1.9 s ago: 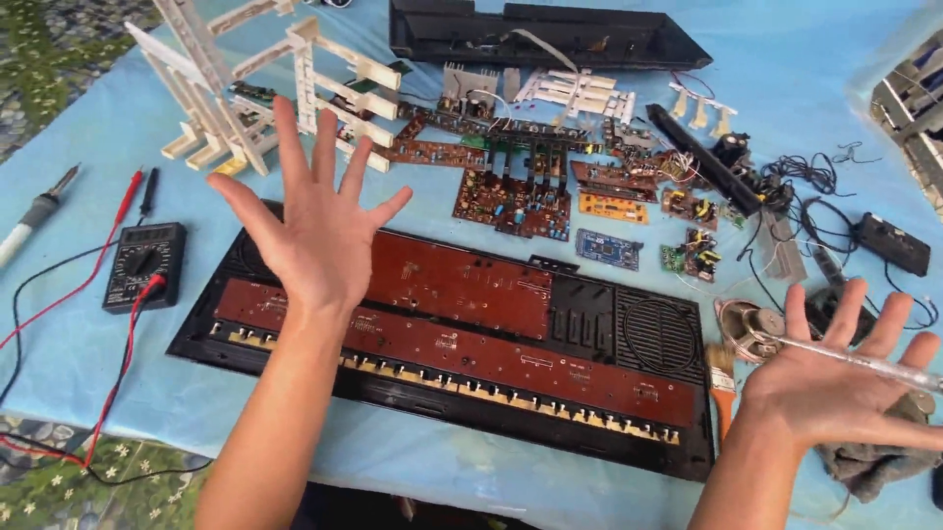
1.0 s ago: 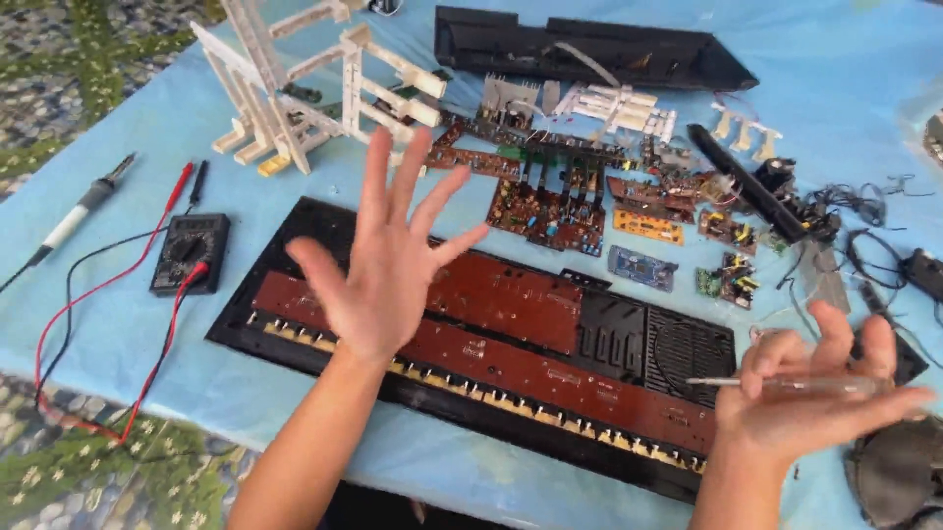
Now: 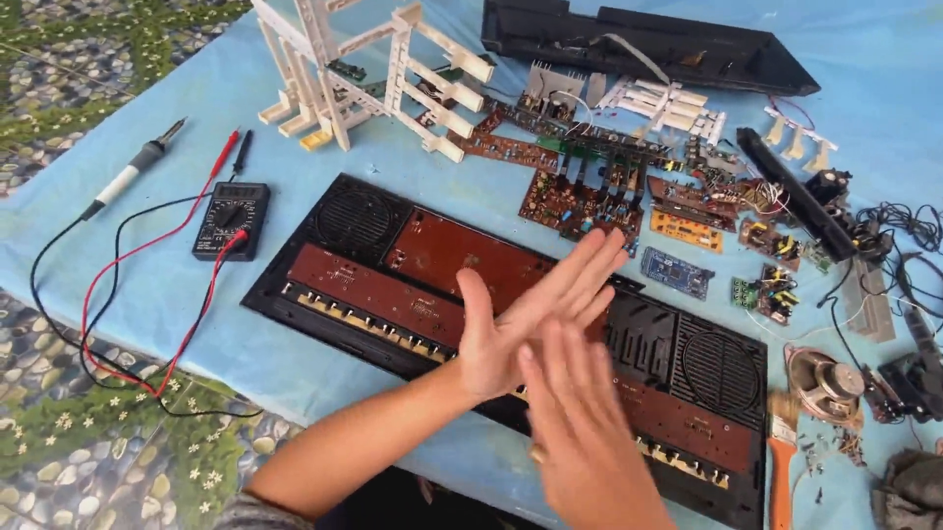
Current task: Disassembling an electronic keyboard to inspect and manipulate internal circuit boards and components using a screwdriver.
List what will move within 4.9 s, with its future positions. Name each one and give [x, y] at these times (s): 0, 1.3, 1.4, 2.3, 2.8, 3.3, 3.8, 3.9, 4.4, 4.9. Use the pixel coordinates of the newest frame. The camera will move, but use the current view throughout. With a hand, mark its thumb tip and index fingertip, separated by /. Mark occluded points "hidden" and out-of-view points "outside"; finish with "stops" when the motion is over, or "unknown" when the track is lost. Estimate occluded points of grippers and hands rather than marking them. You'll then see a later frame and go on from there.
clear-handled tester screwdriver with brass cap: hidden [698, 356] [703, 351] [751, 358] [718, 337] [660, 322] [654, 321] [655, 320] [692, 313] [676, 315]
left hand: [458, 278]/[597, 234] [555, 292]/[553, 228] [558, 300]/[548, 227] [556, 292]/[561, 227] [552, 297]/[548, 285] [552, 292]/[550, 293] [555, 299]/[552, 306] [554, 300]/[552, 306] [552, 301]/[550, 311] [553, 302]/[548, 313]
right hand: [561, 408]/[583, 359] [682, 315]/[713, 309] [699, 316]/[690, 362] [745, 349]/[750, 331] [705, 332]/[735, 328] [659, 323]/[675, 305] [651, 320]/[669, 304] [654, 319]/[671, 304] [684, 312]/[706, 305] [663, 312]/[677, 309]

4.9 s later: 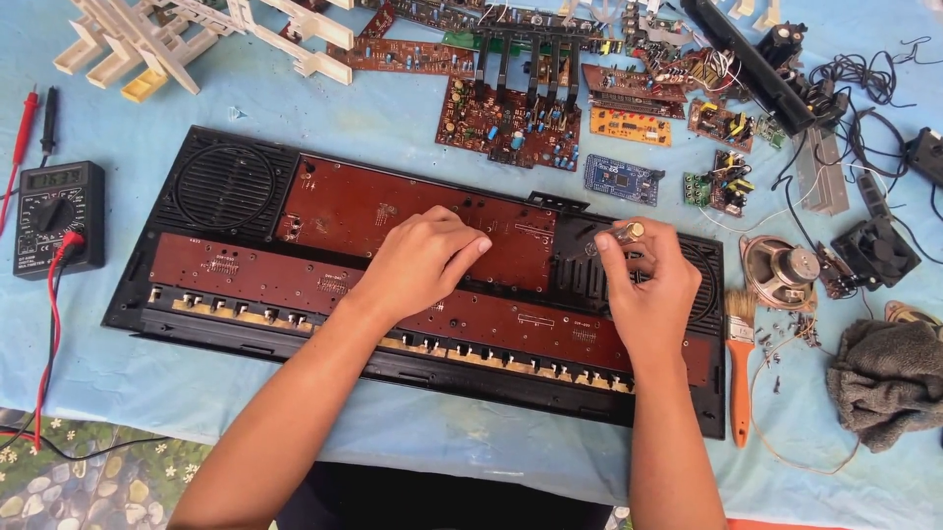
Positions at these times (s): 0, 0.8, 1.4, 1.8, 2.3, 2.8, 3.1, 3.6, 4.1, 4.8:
left hand: [481, 245]/[480, 256] [482, 245]/[484, 254] [478, 245]/[476, 257] [482, 248]/[462, 267] [483, 248]/[461, 268] [482, 247]/[465, 263] [480, 247]/[463, 265] stops
right hand: [608, 235]/[623, 228] [597, 242]/[604, 241] [598, 238]/[600, 231] [611, 242]/[609, 236] [602, 241]/[599, 237] stops

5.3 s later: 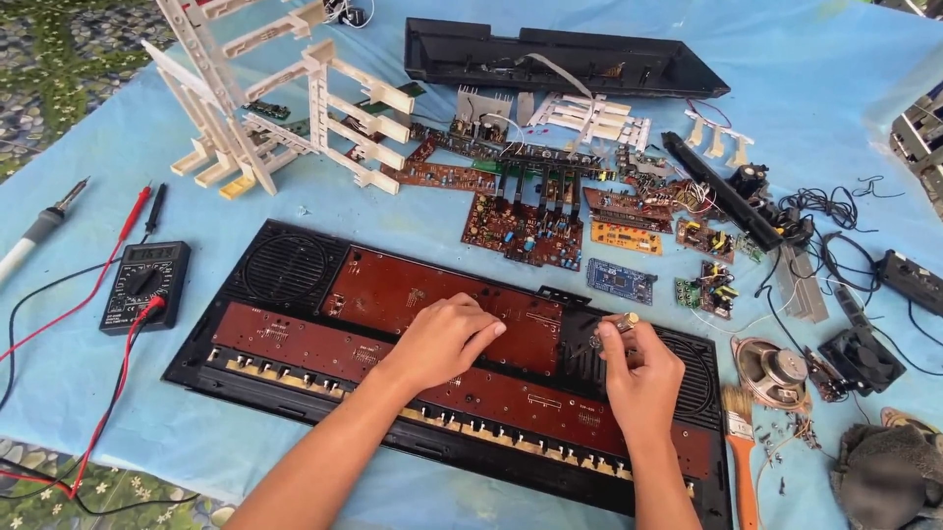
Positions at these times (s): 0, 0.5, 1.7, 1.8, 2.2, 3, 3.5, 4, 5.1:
clear-handled tester screwdriver with brass cap: [616, 327] hidden [639, 332] [621, 344] [602, 356] [607, 365] [611, 363] stops
left hand: [499, 329]/[482, 347] [497, 328]/[495, 340] [500, 329]/[500, 334] [501, 329]/[500, 334] [501, 328]/[498, 336] [498, 329]/[497, 337] [499, 330]/[500, 336] [502, 328]/[506, 329] [506, 333]/[508, 332]
right hand: [608, 328]/[603, 328] [612, 324]/[607, 322] [633, 326]/[647, 312] [631, 333]/[658, 312] [616, 351]/[640, 327] [606, 356]/[645, 338] [613, 354]/[648, 337] [615, 353]/[649, 336] [624, 354]/[650, 334]

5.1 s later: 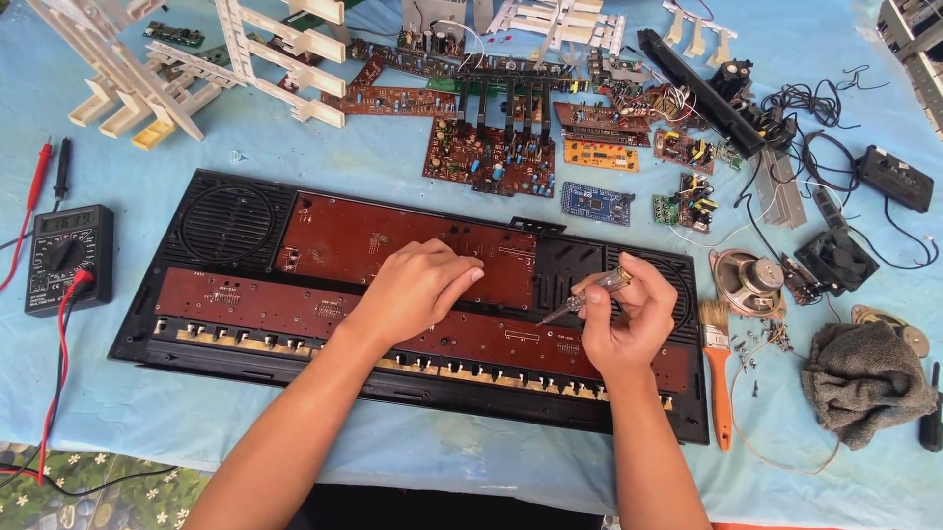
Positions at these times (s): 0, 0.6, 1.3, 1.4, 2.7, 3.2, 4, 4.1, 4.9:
clear-handled tester screwdriver with brass cap: [589, 294] [588, 295] [591, 295] [591, 295] [583, 313] [589, 303] [574, 306] stops
left hand: [474, 273]/[478, 272] [475, 274]/[479, 273] [474, 274]/[478, 272] [474, 275]/[478, 273] [473, 272]/[463, 226] [473, 279]/[467, 288] [471, 280]/[464, 289] [470, 280]/[464, 289] [470, 274]/[424, 188]
right hand: [598, 284]/[625, 261] [598, 286]/[623, 261] [601, 286]/[627, 262] [601, 286]/[627, 261] [602, 286]/[623, 259] [602, 278]/[698, 238] [580, 284]/[599, 259] stops

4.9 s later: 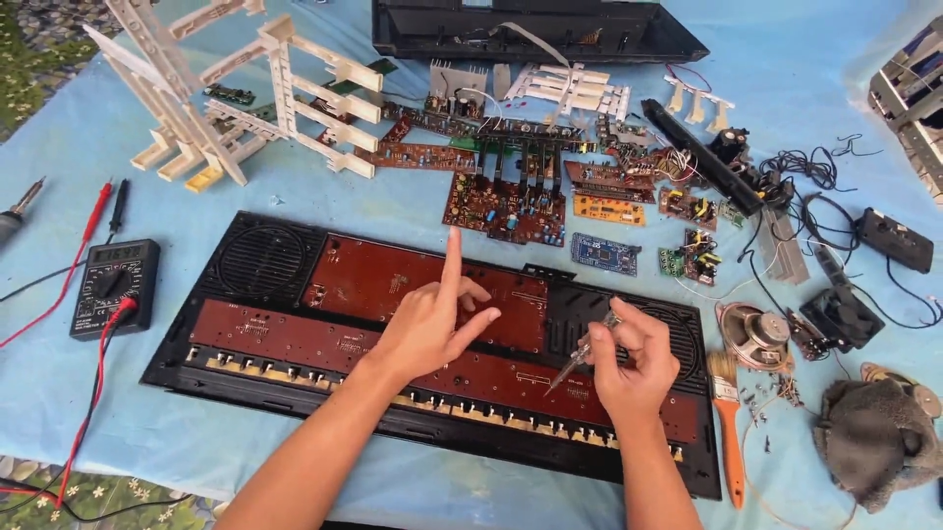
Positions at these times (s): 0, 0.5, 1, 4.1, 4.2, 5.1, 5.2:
clear-handled tester screwdriver with brass cap: [586, 349] [587, 343] [592, 345] hidden hidden [605, 394] [609, 382]
left hand: [491, 314]/[453, 233] [490, 311]/[477, 323] [496, 325]/[478, 241] unknown
right hand: [598, 327]/[616, 306] [595, 325]/[683, 284] [600, 328]/[691, 289] unknown

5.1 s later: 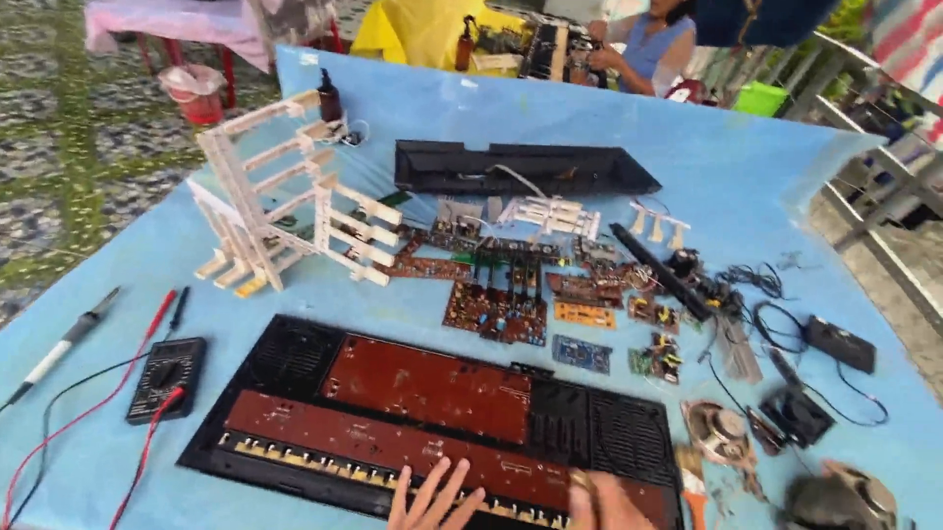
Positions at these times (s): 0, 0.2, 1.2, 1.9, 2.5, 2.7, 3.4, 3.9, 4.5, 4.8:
clear-handled tester screwdriver with brass cap: [579, 481] [575, 467] [577, 423] [577, 411] [557, 407] [553, 403] [509, 371] [496, 384] [476, 386] [482, 398]
left hand: outside/[487, 479] [490, 513]/[485, 466] [507, 490]/[496, 442] [510, 463]/[503, 425] [506, 478]/[494, 427] [486, 435]/[470, 400] [449, 400]/[458, 386] stops
right hand: [572, 476]/[569, 474] [576, 468]/[577, 452] [577, 422]/[589, 409] [589, 409]/[601, 401] [556, 410]/[560, 391] [545, 399]/[560, 385] [516, 367]/[527, 348] [504, 378]/[512, 356] [475, 392]/[476, 371] [473, 399]/[480, 381]

